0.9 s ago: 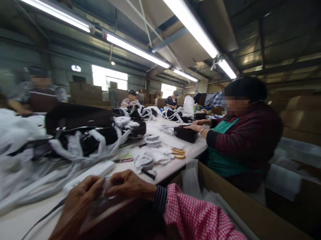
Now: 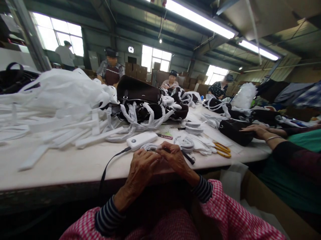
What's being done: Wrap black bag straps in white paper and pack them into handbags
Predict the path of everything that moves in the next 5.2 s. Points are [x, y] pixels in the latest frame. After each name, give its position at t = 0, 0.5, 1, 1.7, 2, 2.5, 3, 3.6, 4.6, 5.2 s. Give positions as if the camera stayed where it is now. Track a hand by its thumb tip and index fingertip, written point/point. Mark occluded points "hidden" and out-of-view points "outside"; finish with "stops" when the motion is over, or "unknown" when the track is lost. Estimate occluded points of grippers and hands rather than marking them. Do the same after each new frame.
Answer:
coiled black strap wrapped in white paper: [152, 151] [153, 154] [153, 158] [154, 157] [153, 160] [151, 161] [151, 158] [150, 161] [152, 158] [159, 157]
short white paper strip: hidden hidden [159, 158] [160, 156] [159, 159] [159, 163] [158, 164] [158, 164] [159, 163] [160, 162]
left hand: [156, 159]/[160, 160] [156, 164]/[160, 168] [145, 151]/[146, 150] [148, 151]/[148, 151] [147, 151]/[147, 149] [146, 153]/[147, 151] [147, 157]/[147, 155] [147, 157]/[151, 156] [148, 166]/[153, 155] [151, 165]/[156, 157]
right hand: [156, 150]/[160, 155] [160, 158]/[164, 164] [158, 153]/[159, 156] [167, 151]/[165, 154] [158, 148]/[154, 150] [150, 155]/[152, 155] [154, 154]/[154, 154] [156, 155]/[152, 158] [156, 157]/[153, 155] [183, 129]/[181, 129]

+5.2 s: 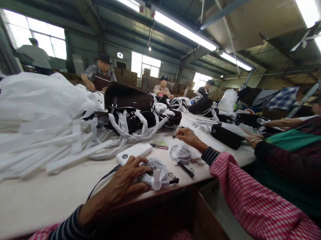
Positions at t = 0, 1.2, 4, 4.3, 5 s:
coiled black strap wrapped in white paper: [154, 173] hidden [163, 176] [157, 176] [157, 178]
short white paper strip: [156, 180] hidden [151, 170] [153, 180] [155, 181]
left hand: [146, 184]/[152, 174] [145, 176]/[146, 175] unknown
right hand: [178, 138]/[176, 138] [84, 151]/[82, 151] [152, 165]/[153, 168] [158, 162]/[149, 161] [157, 162]/[153, 165]

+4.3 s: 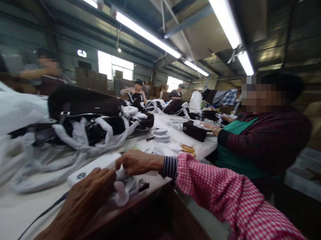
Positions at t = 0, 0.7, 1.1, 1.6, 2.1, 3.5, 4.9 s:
right hand: [127, 171]/[117, 172] [126, 171]/[121, 176] [132, 172]/[124, 179] [131, 173]/[130, 177] [130, 174]/[130, 178] [130, 175]/[126, 181] unknown

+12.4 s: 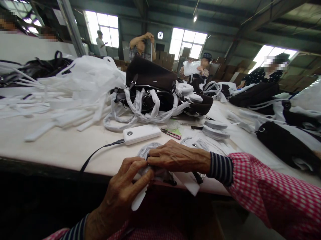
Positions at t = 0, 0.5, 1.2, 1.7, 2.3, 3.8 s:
coiled black strap wrapped in white paper: [151, 161] [151, 163] [153, 164] [158, 172] [158, 164] [159, 169]
short white paper strip: [139, 197] [137, 198] [144, 178] [147, 174] [148, 172] [146, 176]
flat white foam sleeve: [187, 181] [187, 185] [186, 180] [185, 179] [179, 169] hidden
left hand: [148, 179]/[155, 174] [148, 180]/[156, 173] [149, 182]/[154, 177] [149, 157]/[151, 158] [153, 156]/[148, 160] [161, 157]/[154, 165]
right hand: [154, 166]/[155, 169] [151, 171]/[161, 173] [155, 160]/[154, 165] [156, 159]/[149, 160] [184, 160]/[169, 160] [161, 163]/[159, 162]

